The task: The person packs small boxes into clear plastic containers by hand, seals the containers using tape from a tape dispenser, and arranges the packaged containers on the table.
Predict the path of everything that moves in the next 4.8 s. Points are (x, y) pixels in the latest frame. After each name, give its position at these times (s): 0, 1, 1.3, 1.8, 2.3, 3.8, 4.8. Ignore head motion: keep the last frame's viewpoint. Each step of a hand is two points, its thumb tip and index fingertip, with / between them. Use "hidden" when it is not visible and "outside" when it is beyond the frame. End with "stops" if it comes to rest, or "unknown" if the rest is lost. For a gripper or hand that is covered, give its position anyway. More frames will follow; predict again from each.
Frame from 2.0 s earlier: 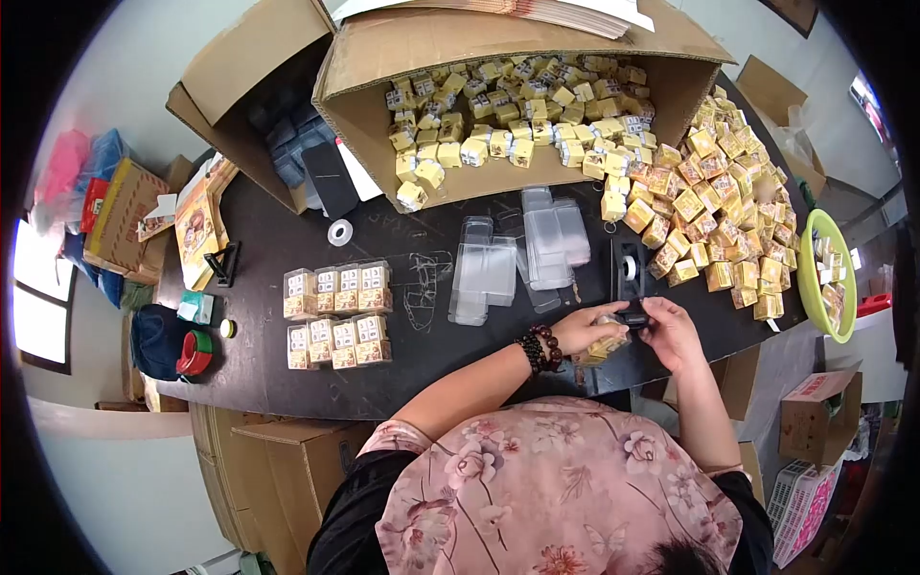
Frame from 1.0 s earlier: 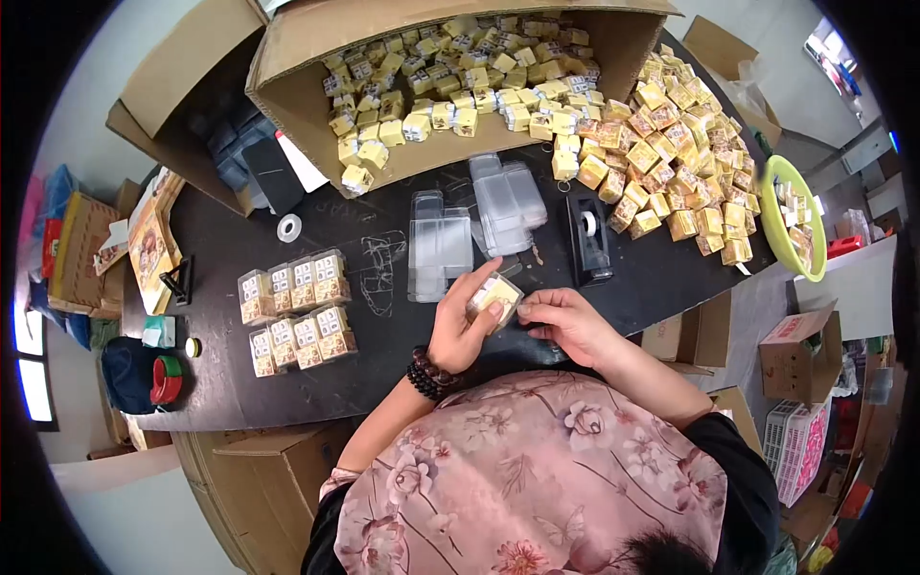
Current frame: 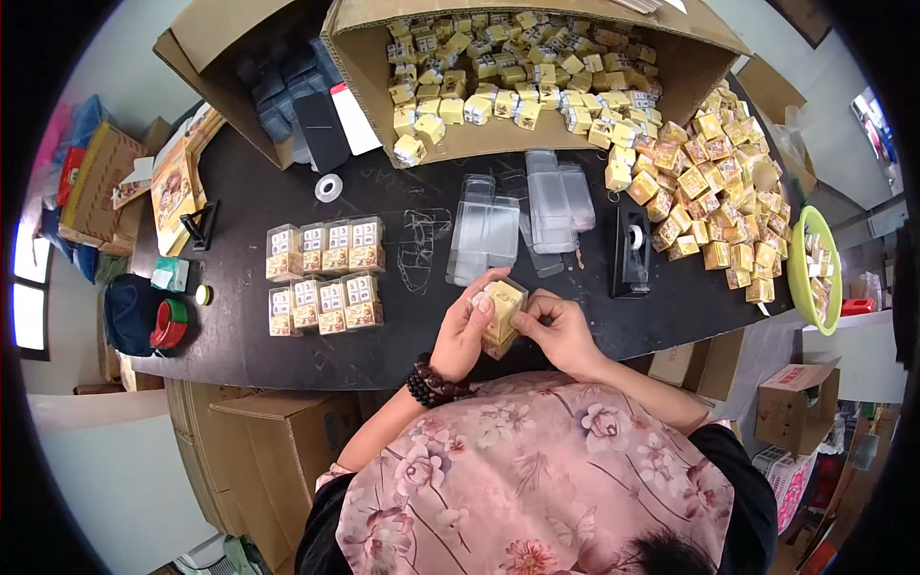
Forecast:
clear plastic container packed with yellow items: (500, 316) (307, 243) stops
clear plastic folding container: (483, 231) (483, 231) (483, 216) (540, 283) (597, 337) (538, 283) (524, 308)
small yellow printed box: hidden hidden hidden hidden hidden (563, 287) (526, 296)
left hand: (488, 299)/(505, 272) (426, 227)/(395, 204) (468, 231)/(444, 220) (534, 302)/(527, 273) (584, 361)/(586, 356) (544, 320)/(556, 283) (515, 303)/(500, 267)
right hand: (511, 319)/(529, 331) (540, 300)/(546, 310) (544, 300)/(546, 301) (561, 300)/(558, 297) (598, 364)/(585, 322) (582, 300)/(578, 278) (545, 280)/(547, 276)

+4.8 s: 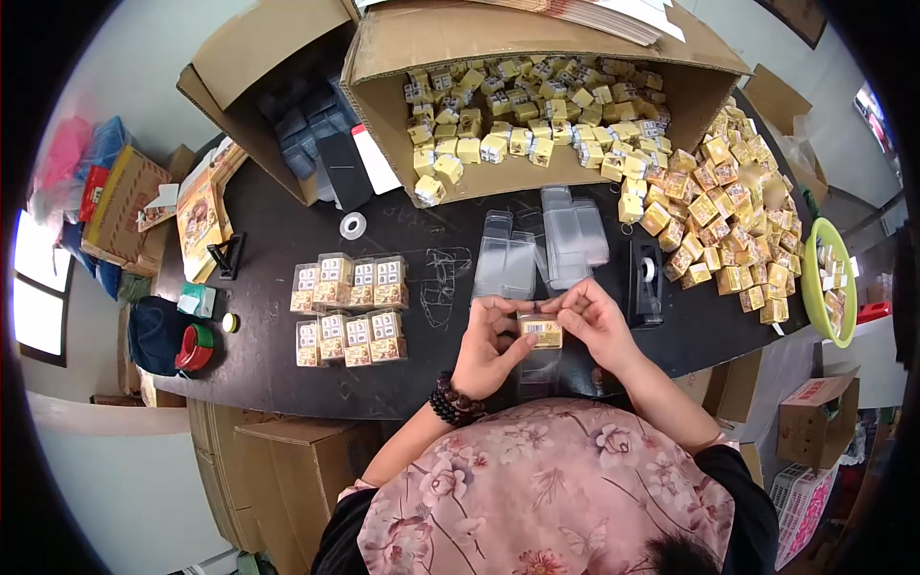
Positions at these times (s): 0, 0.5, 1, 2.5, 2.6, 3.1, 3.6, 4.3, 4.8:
clear plastic folding container: (539, 345) (512, 352) (462, 387) (498, 333) (502, 336) (520, 360) (526, 375) (562, 381) (625, 337)
small yellow printed box: (540, 333) (517, 343) (451, 385) (482, 348) (486, 350) (527, 378) (528, 395) (557, 398) (615, 350)
yellow keychain toy: (428, 188) (428, 188) (426, 192) (504, 324) (507, 329) (515, 350) (524, 363) (563, 372) (630, 329)
left hand: (531, 340)/(516, 306) (505, 351)/(499, 311) (437, 388)/(456, 356) (512, 353)/(489, 302) (514, 356)/(494, 306) (496, 349)/(518, 316) (530, 374)/(534, 335) (560, 338)/(586, 346) (640, 321)/(650, 306)
right hand: (558, 318)/(560, 314) (528, 328)/(519, 324) (435, 202)/(418, 179) (537, 331)/(536, 319) (531, 331)/(533, 321) (535, 346)/(529, 327) (531, 350)/(534, 346) (583, 367)/(572, 349) (658, 313)/(656, 315)

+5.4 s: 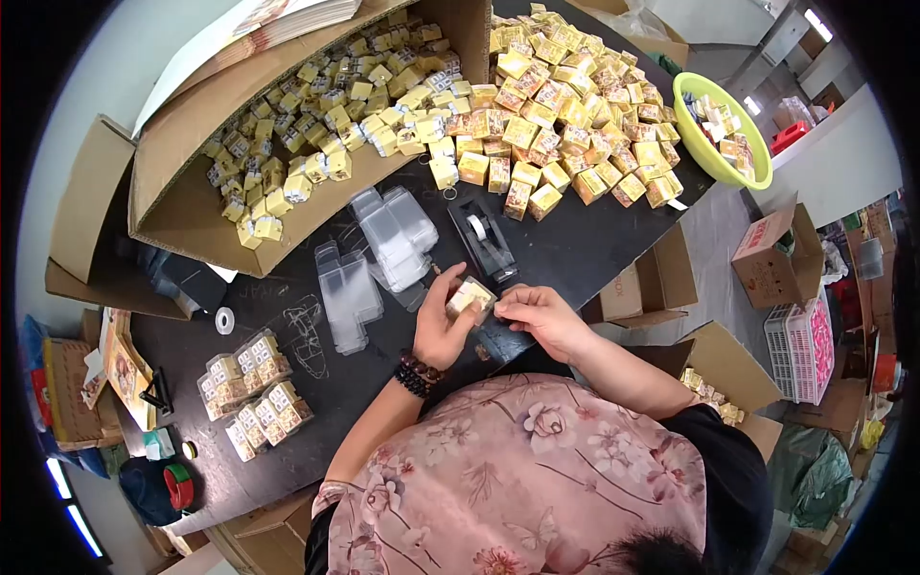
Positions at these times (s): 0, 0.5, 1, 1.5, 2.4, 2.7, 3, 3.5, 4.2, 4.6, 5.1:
clear plastic folding container: (470, 302) (448, 334) (240, 366) stops
small yellow printed box: (466, 312) (462, 356) (335, 376) (243, 384) stops
yellow keychain toy: (473, 296) (445, 323) (322, 348) (234, 363) stops
clear plastic folding container: (348, 293) (348, 293) (348, 293) (337, 286) (403, 379) (399, 386) (423, 386) (375, 372) (308, 358) (318, 355) (329, 356)
small yellow printed box: (543, 201) (543, 201) (543, 201) (543, 201) (543, 201) (544, 204) (544, 206) (545, 210) (351, 367) (359, 363) (379, 369)
left hand: (474, 304)/(464, 271) (414, 314)/(452, 306) (246, 361)/(213, 361) (331, 302)/(307, 299) (395, 407)/(386, 401) (403, 421)/(400, 415) (415, 426)/(422, 388) (369, 409)/(370, 375) (358, 396)/(297, 347) (375, 387)/(304, 341) (368, 399)/(317, 343)
right hand: (501, 303)/(499, 309) (449, 332)/(475, 333) (425, 336)/(434, 339) (425, 346)/(432, 346) (418, 397)/(390, 386) (436, 258)/(432, 226) (535, 194)/(541, 171) (548, 219)/(549, 195) (355, 352)/(339, 344) (360, 370)/(345, 343) (385, 391)/(361, 342)

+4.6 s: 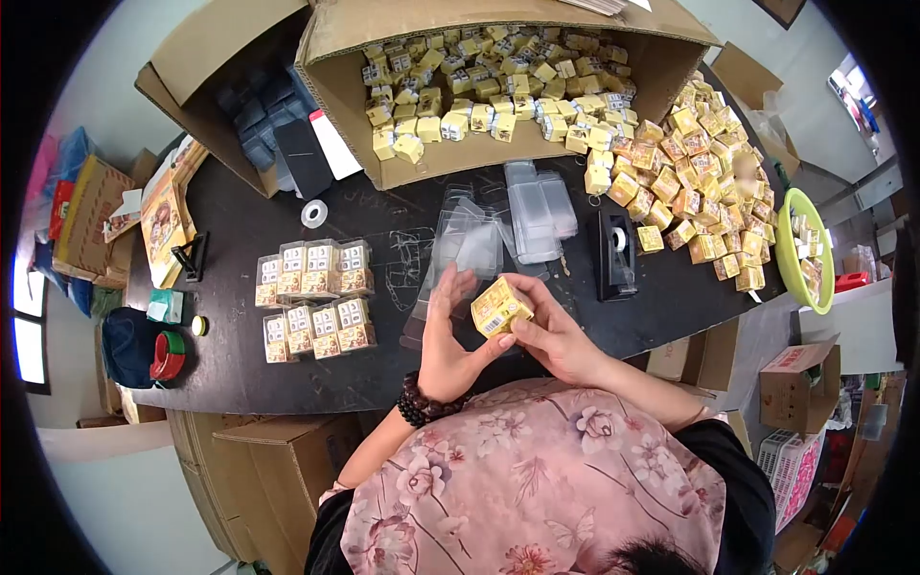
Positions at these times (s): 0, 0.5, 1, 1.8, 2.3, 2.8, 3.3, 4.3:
clear plastic folding container: (454, 285) (473, 290) (491, 294) (466, 298) (454, 296) (455, 295) (458, 303) (494, 326)
small yellow printed box: (502, 309) (537, 321) (531, 275) (509, 272) (495, 268) (500, 273) (492, 279) (496, 304)
left hand: (506, 338)/(451, 264) (504, 346)/(466, 272) (482, 328)/(483, 290) (484, 323)/(488, 301) (478, 325)/(477, 298) (480, 326)/(473, 292) (479, 330)/(483, 295) (496, 341)/(486, 283)
right hand: (517, 315)/(500, 284) (540, 343)/(529, 289) (532, 290)/(522, 254) (530, 276)/(529, 243) (519, 274)/(511, 239) (527, 275)/(518, 246) (518, 280)/(508, 257) (511, 305)/(502, 285)

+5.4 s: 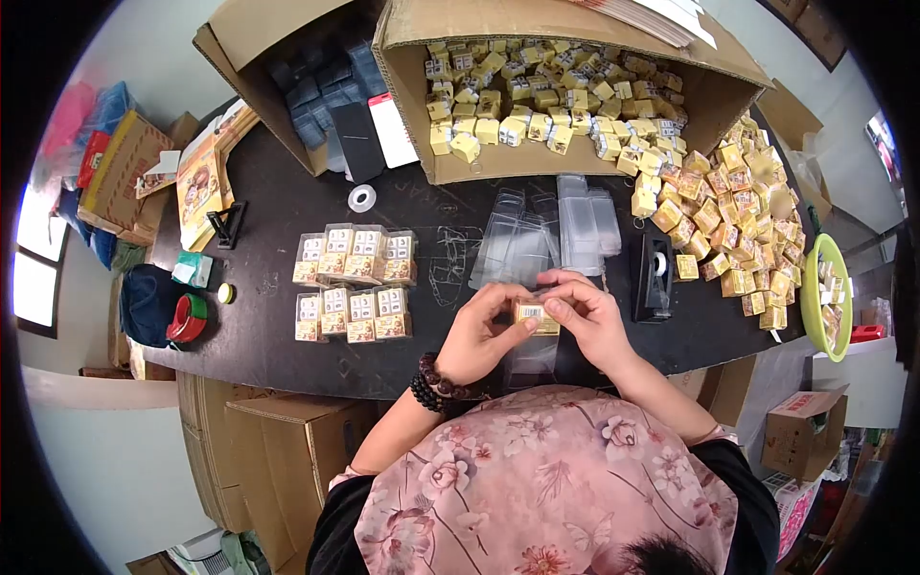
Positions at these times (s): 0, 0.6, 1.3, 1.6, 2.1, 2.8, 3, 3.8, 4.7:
clear plastic folding container: (535, 333) (544, 331) (606, 340) (627, 347) (626, 351) (627, 358) (628, 358) (637, 343) (568, 347)
small yellow printed box: (536, 316) (548, 319) (610, 329) (632, 335) (631, 340) (633, 349) (635, 349) (643, 333) (561, 325)
left hand: (531, 323)/(529, 290) (549, 336)/(537, 287) (606, 334)/(613, 308) (626, 343)/(638, 310) (619, 345)/(634, 317) (627, 351)/(639, 321) (631, 350)/(643, 323) (645, 332)/(647, 319) (556, 332)/(546, 312)
right hand: (544, 309)/(546, 287) (563, 310)/(560, 304) (625, 318)/(619, 316) (644, 321)/(641, 321) (638, 329)/(637, 328) (645, 334)/(642, 337) (647, 339)/(641, 339) (665, 322)/(661, 325) (565, 324)/(592, 327)

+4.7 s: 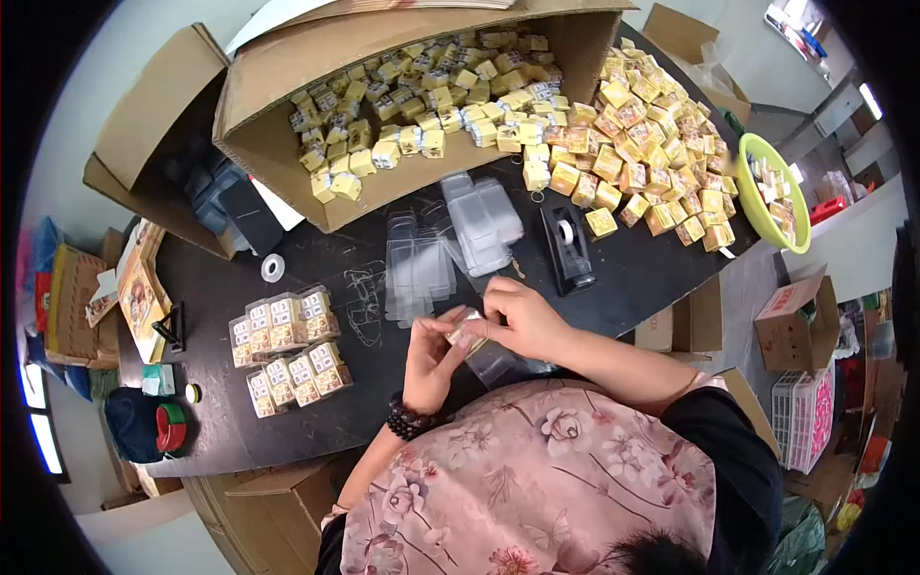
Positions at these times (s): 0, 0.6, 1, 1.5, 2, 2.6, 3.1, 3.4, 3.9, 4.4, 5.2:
clear plastic folding container: (483, 352) (371, 397) (377, 344) (389, 340) (420, 348) (455, 356) (461, 374) (465, 386) (469, 377) (494, 372) (555, 304)
small yellow printed box: (469, 333) (376, 415) (378, 358) (394, 364) (420, 368) (458, 374) (475, 394) (476, 406) (474, 399) (493, 393) (552, 320)
yellow keychain toy: (433, 142) (430, 149) (434, 210) (389, 331) (419, 339) (457, 350) (454, 366) (460, 380) (466, 363) (495, 360) (559, 295)
left hand: (467, 341)/(450, 326) (390, 432)/(381, 397) (395, 364)/(367, 325) (420, 357)/(371, 317) (447, 372)/(412, 315) (470, 388)/(453, 329) (416, 354)/(453, 328) (434, 361)/(475, 343) (475, 375)/(470, 335) (492, 369)/(500, 334) (560, 274)/(569, 268)
right hand: (470, 332)/(502, 324) (424, 160)/(440, 140) (441, 202)/(420, 196) (406, 348)/(380, 311) (453, 335)/(429, 319) (471, 337)/(465, 328) (470, 365)/(453, 347) (461, 372)/(454, 360) (470, 357)/(467, 350) (505, 350)/(487, 344) (593, 289)/(591, 293)

